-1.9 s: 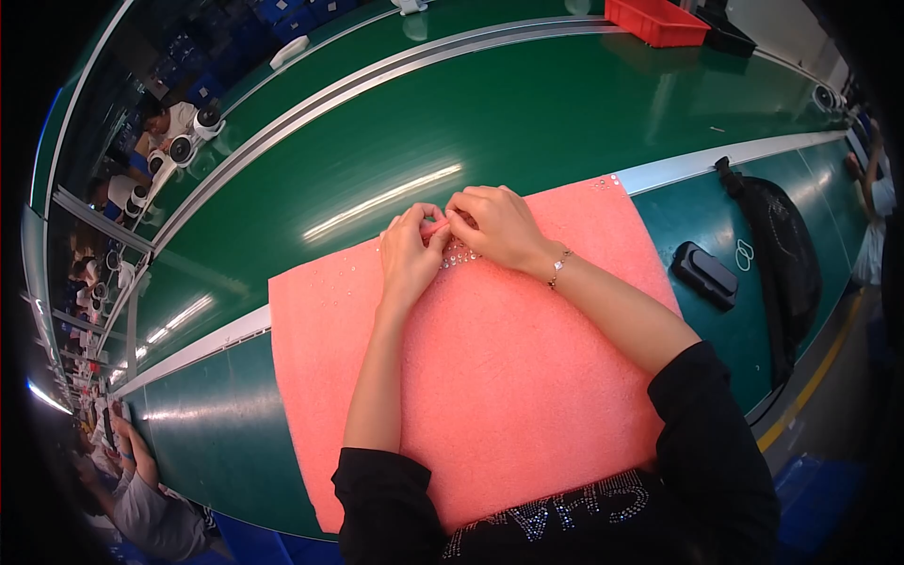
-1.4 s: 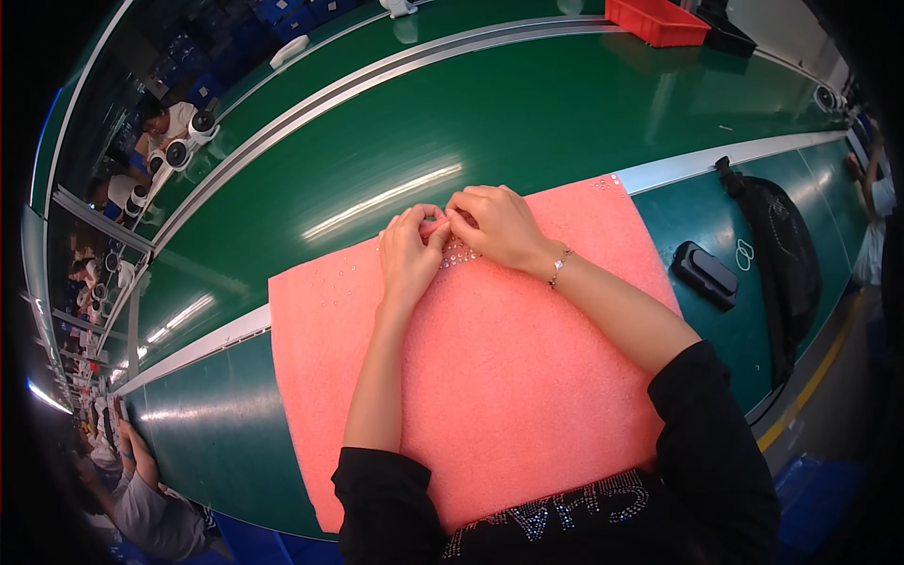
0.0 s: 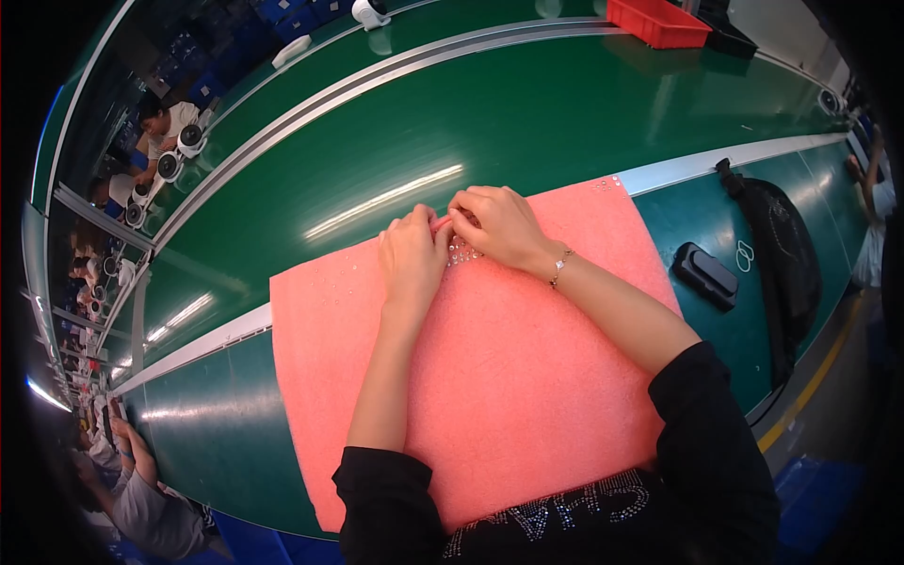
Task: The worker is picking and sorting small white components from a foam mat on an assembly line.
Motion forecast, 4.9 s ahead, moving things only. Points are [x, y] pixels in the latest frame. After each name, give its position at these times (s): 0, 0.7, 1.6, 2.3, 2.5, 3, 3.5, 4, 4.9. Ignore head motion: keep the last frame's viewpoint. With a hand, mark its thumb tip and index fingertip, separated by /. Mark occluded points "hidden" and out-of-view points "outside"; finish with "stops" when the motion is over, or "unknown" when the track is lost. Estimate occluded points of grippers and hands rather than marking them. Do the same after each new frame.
left hand: [447, 225]/[430, 224] [441, 232]/[417, 230] [432, 240]/[408, 236] [427, 244]/[405, 240] [428, 243]/[411, 235] [428, 253]/[414, 247] [426, 253]/[411, 250] [423, 252]/[410, 251] [423, 251]/[404, 254]
right hand: [454, 213]/[460, 214] [448, 219]/[454, 220] [440, 226]/[445, 226] [434, 231]/[440, 231] [434, 232]/[439, 230] [432, 234]/[438, 233] [430, 235]/[436, 236] [430, 238]/[435, 236] [494, 222]/[494, 215]

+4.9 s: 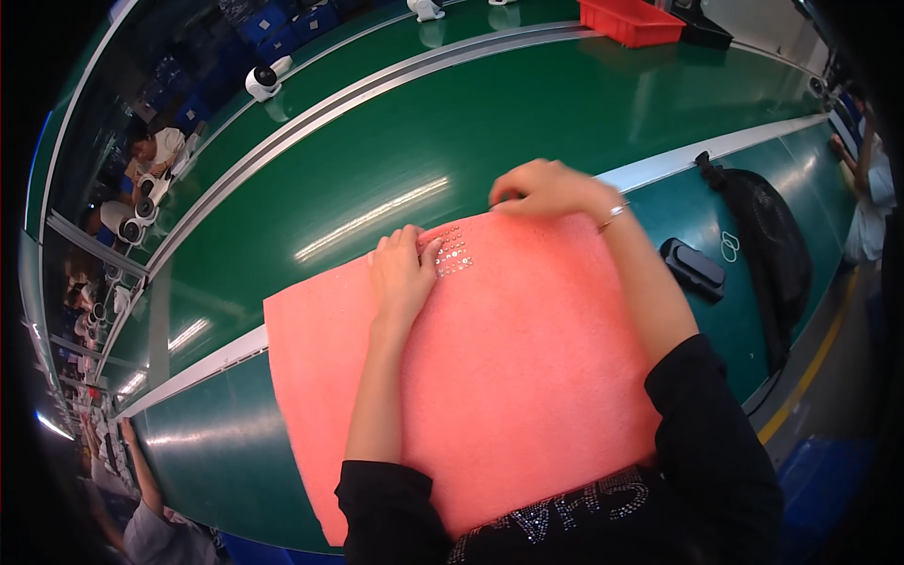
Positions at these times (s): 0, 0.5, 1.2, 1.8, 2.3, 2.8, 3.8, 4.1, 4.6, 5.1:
pink foam mat: [475, 359] [475, 359] [476, 356] [495, 350] [514, 347] [519, 344] [535, 332] [537, 330] [538, 329] [549, 322]
short thin white strip: hidden hidden hidden hidden hidden [633, 244] [655, 229] [655, 228] [579, 107] [602, 116]
left hand: [437, 241]/[417, 246] [439, 239]/[419, 242] [437, 240]/[421, 240] [564, 247]/[557, 207] [597, 284]/[584, 246] [581, 250]/[578, 244] [601, 246]/[603, 234] [600, 248]/[605, 234] [607, 245]/[613, 234] [614, 239]/[618, 225]
right hand: [503, 211]/[501, 206] [590, 188]/[592, 176] [589, 186]/[595, 176] [653, 262]/[590, 208] [680, 255]/[636, 230] [621, 220]/[606, 210] [670, 227]/[663, 214] [669, 225]/[665, 213] [631, 99]/[619, 82] [635, 203]/[631, 190]

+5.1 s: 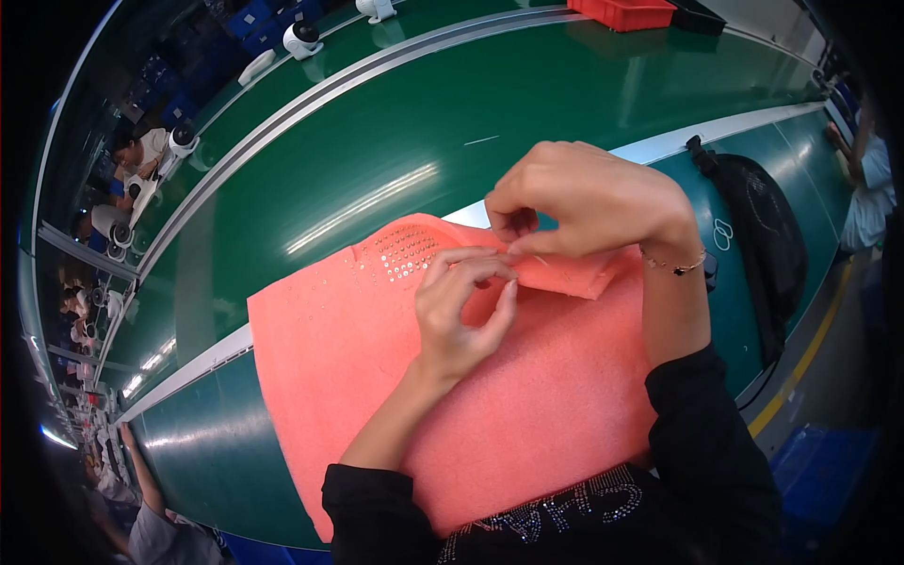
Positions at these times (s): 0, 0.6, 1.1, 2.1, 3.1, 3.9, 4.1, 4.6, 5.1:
pink foam mat: [460, 357] [471, 358] [479, 358] [490, 351] [521, 348] [547, 337] [559, 335] [568, 323] [566, 322]
short thin white strip: [525, 256] [522, 129] stops
long thin white strip: hidden hidden hidden [629, 214] hidden [736, 93] [699, 31] [690, 90] [754, 84]
left hand: [508, 285]/[506, 274] [524, 241]/[517, 227] [525, 242]/[518, 229] [550, 263]/[545, 214] [573, 252]/[571, 207] [609, 228]/[604, 184] [622, 232]/[623, 185] [683, 273]/[667, 198] [680, 266]/[668, 210]
right hand: [526, 249]/[523, 231] [576, 141]/[559, 125] [617, 216]/[606, 200] [651, 208]/[650, 199] [650, 185]/[637, 178] [740, 91]/[743, 88] [714, 52]/[716, 54] [684, 97]/[678, 102] [647, 172]/[640, 161]

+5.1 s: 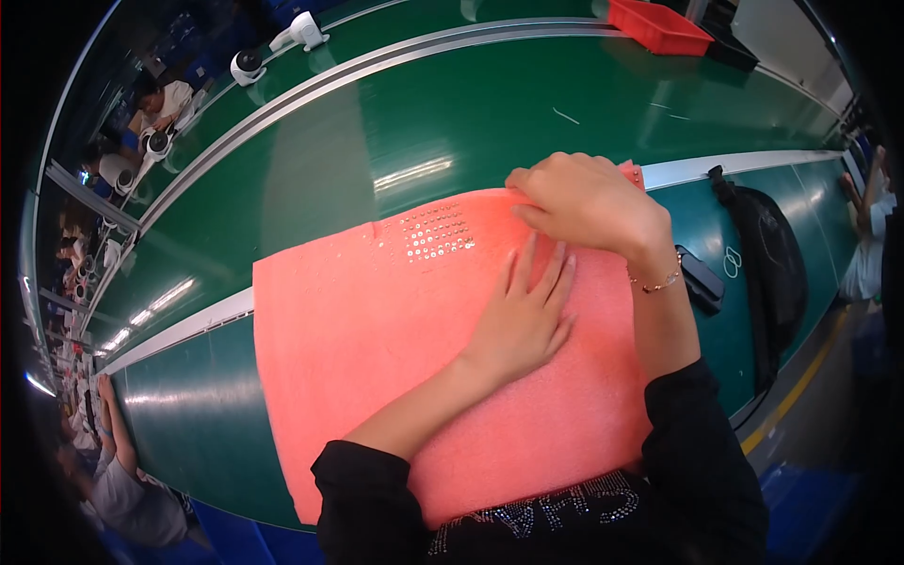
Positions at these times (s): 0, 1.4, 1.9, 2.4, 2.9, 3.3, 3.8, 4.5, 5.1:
pink foam mat: [455, 349] [461, 360] [472, 370] [474, 369] [481, 368] [473, 345] stops
left hand: [572, 316]/[565, 254] [585, 328]/[591, 276] [421, 246]/[414, 217] [407, 309]/[398, 283] [425, 324]/[412, 296] [417, 296]/[392, 213] [491, 242]/[463, 190] [493, 240]/[475, 194] [492, 241]/[477, 202]
right hand: [531, 211]/[532, 197] [531, 261]/[525, 228] [572, 283]/[558, 251] [586, 293]/[550, 257] [608, 292]/[583, 264] [579, 220]/[556, 170] [473, 217]/[461, 178] [484, 181]/[473, 162] [480, 156]/[481, 152]

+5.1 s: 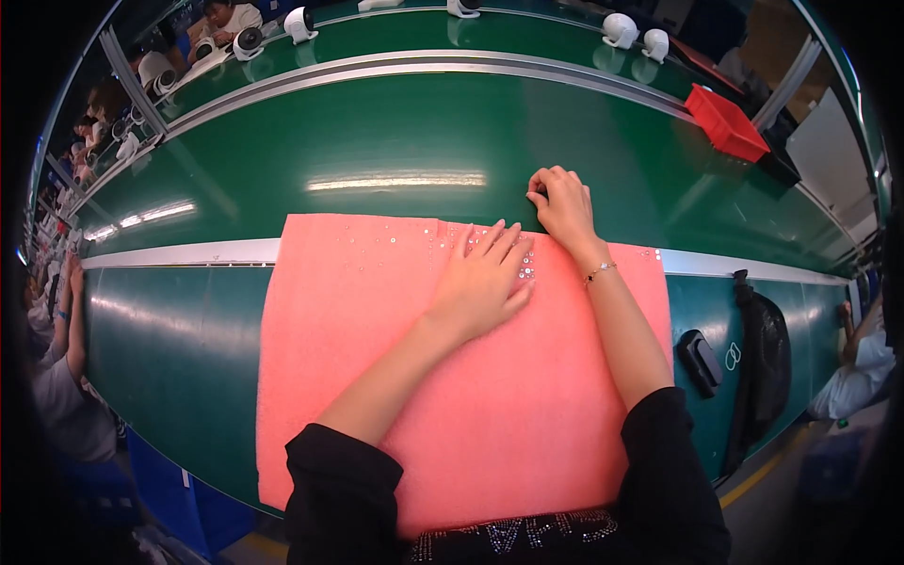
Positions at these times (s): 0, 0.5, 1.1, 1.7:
left hand: [526, 282]/[524, 240] [568, 351]/[568, 288] unknown
right hand: [533, 195]/[536, 191] [506, 205]/[510, 201] [501, 215]/[504, 213] [528, 181]/[535, 179]

